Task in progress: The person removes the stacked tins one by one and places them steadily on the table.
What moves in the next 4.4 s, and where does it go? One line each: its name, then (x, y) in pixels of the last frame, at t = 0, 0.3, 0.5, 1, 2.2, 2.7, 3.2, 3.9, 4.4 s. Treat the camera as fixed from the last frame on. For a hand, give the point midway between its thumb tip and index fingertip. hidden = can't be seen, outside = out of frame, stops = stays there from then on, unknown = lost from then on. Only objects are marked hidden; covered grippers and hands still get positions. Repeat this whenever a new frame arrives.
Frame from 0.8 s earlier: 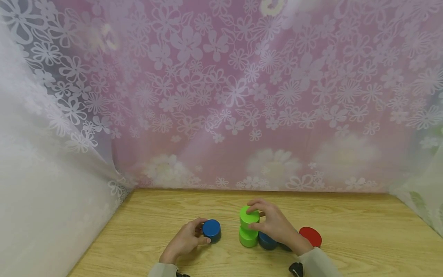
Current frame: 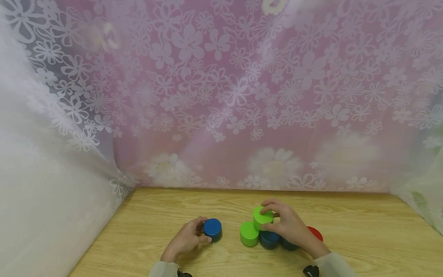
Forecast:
green round tin: (263, 219) (268, 218) (271, 219) (277, 220) (295, 223) (304, 224) (312, 225) (322, 226) (329, 228)
right hand: (263, 220) (269, 220) (271, 221) (277, 222) (295, 224) (303, 224) (312, 227) (322, 228) (329, 229)

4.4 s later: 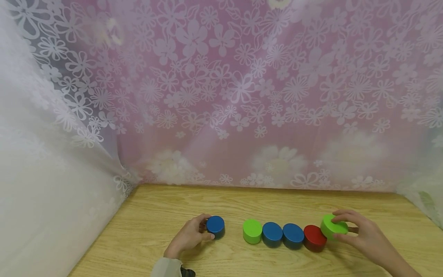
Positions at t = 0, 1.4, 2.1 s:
green round tin: (334, 227) (337, 240) (338, 240)
blue round tin: (215, 227) (215, 227) (228, 228)
left hand: (220, 226) (220, 226) (231, 228)

